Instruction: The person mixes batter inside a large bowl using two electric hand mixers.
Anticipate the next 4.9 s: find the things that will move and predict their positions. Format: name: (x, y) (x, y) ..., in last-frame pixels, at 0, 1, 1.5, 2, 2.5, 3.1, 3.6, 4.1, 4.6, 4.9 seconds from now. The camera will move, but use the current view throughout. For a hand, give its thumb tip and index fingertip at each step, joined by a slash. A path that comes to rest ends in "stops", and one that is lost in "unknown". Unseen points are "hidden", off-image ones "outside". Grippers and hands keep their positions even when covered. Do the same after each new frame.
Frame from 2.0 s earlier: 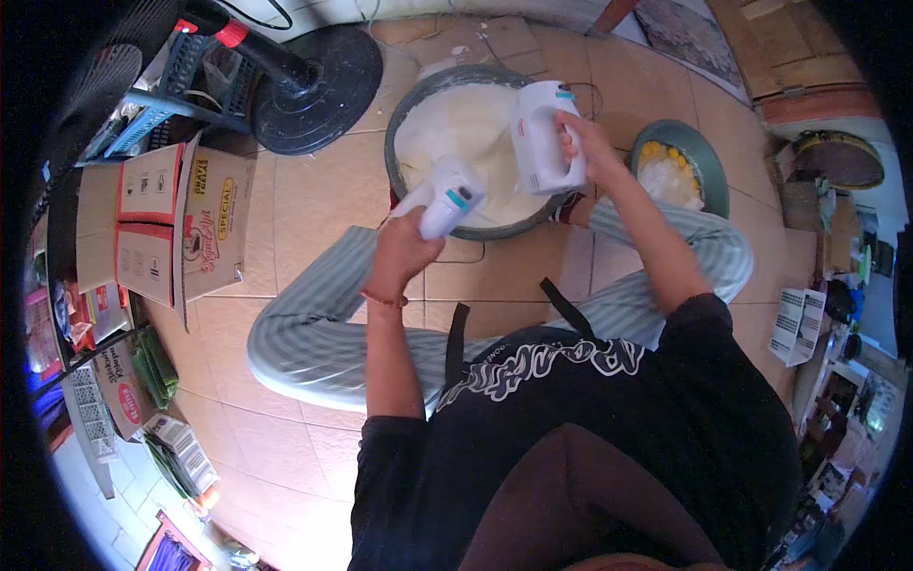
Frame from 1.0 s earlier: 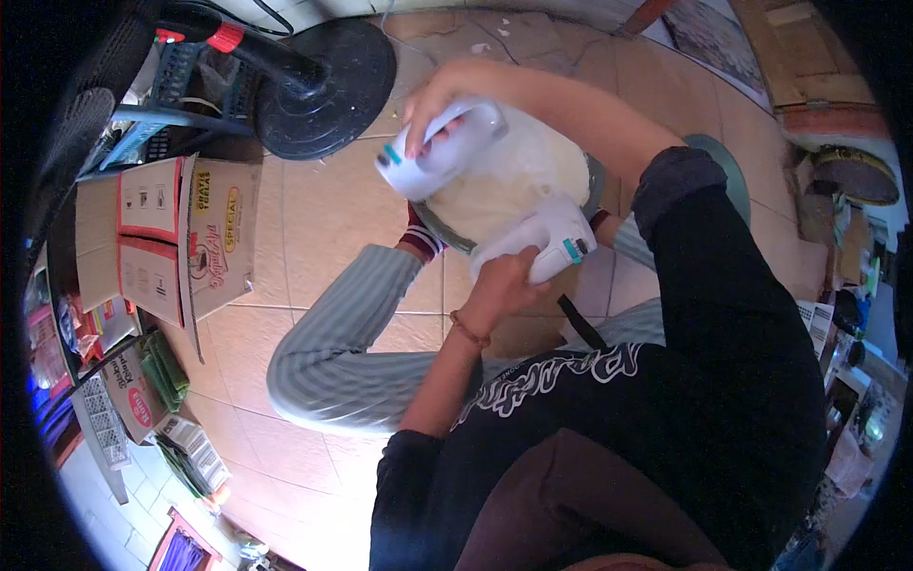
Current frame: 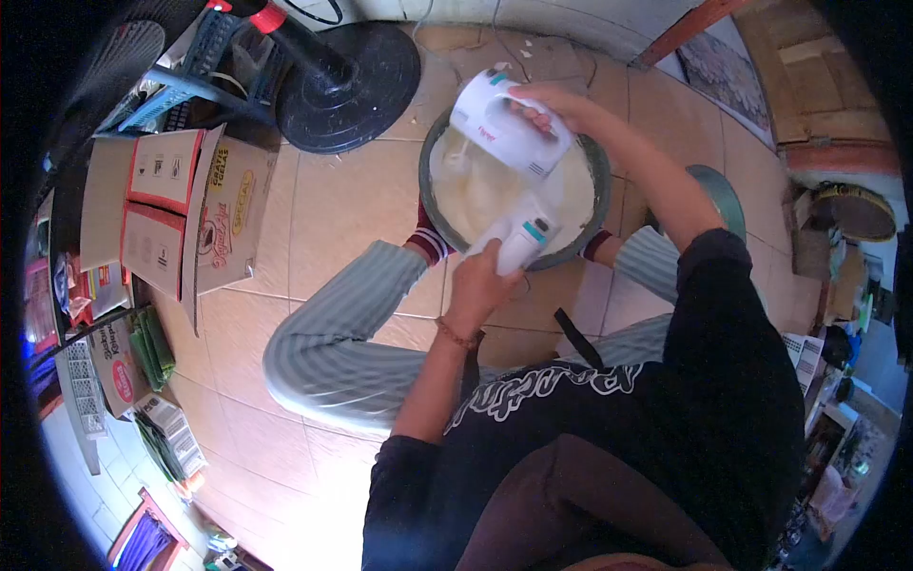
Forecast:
white electric hand mixer: (514, 240) (444, 211) (449, 209) (475, 232) (535, 245) (564, 227) (557, 228) (488, 228) (447, 209) (443, 207)
white electric hand mixer: (509, 124) (592, 247) (533, 268) (594, 189) (550, 120) (466, 163) (484, 176) (553, 123) (595, 221) (561, 284)
left hand: (519, 269)/(499, 242) (445, 221)/(424, 220) (450, 222)/(429, 215) (467, 263)/(461, 241) (530, 277)/(526, 254) (574, 267)/(551, 235) (568, 261)/(543, 244) (487, 240)/(461, 232) (450, 212)/(426, 211) (446, 211)/(422, 204)
right hand: (511, 93)/(515, 109) (577, 275)/(587, 252) (534, 244)/(530, 270) (608, 167)/(607, 176) (545, 92)/(550, 105) (447, 172)/(455, 167) (460, 170)/(472, 176) (561, 90)/(564, 108) (579, 242)/(587, 225) (544, 294)/(560, 287)

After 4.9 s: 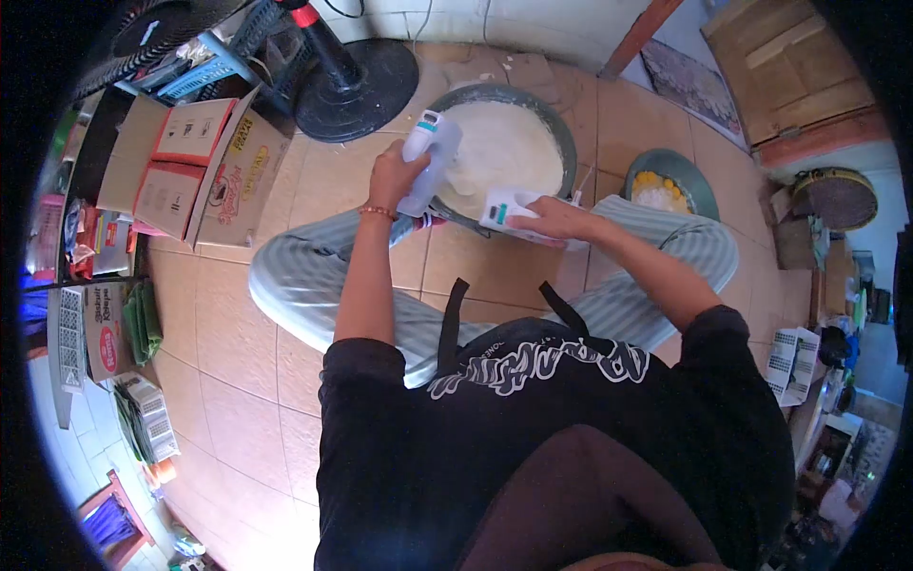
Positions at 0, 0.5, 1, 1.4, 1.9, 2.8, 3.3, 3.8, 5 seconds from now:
white electric hand mixer: (427, 157) (426, 153) (429, 151) (435, 146) (438, 135) (447, 129) stops
white electric hand mixer: (528, 217) (538, 163) (545, 146) (547, 144) (535, 138) (535, 132) (535, 131) (538, 125) (550, 119)
left hand: (428, 157)/(410, 156) (431, 149)/(409, 137) (433, 144)/(418, 134) (451, 131)/(435, 137) (456, 115)/(425, 124) (454, 98)/(425, 118) (456, 101)/(429, 117) (442, 126)/(432, 107) (437, 116)/(428, 101)
right hand: (511, 220)/(528, 227) (542, 142)/(547, 138) (533, 132)/(532, 103) (532, 129)/(525, 101) (521, 129)/(515, 101) (527, 127)/(517, 102) (529, 126)/(520, 100) (537, 122)/(527, 92) (547, 112)/(543, 82)

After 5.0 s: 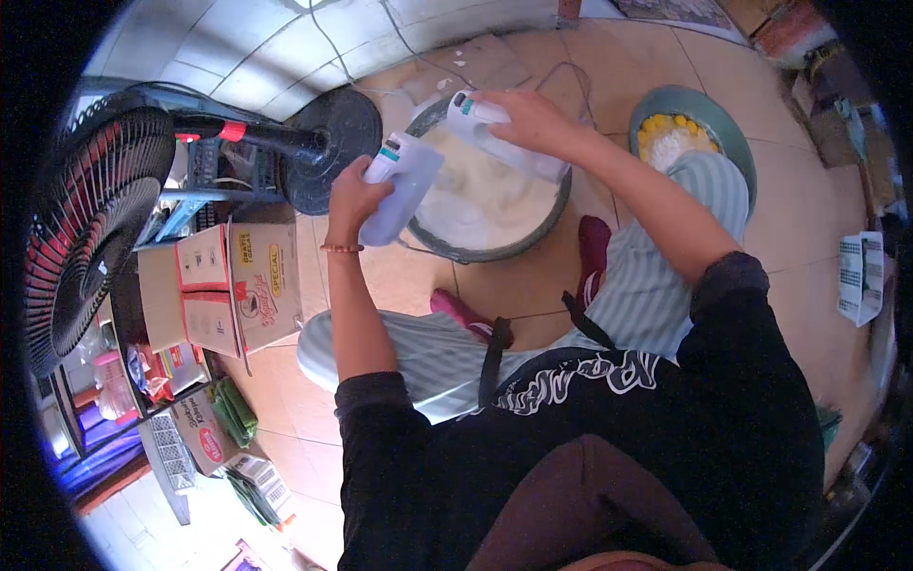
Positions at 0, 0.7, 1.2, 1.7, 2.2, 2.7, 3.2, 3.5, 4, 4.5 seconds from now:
left hand: (388, 183)/(374, 169) (383, 150)/(381, 173) (382, 151)/(380, 174) (382, 150)/(380, 173) (382, 149)/(378, 170) (393, 157)/(383, 179) (395, 184)/(377, 176) (383, 183)/(369, 173) (378, 187)/(365, 175) (372, 189)/(359, 175)

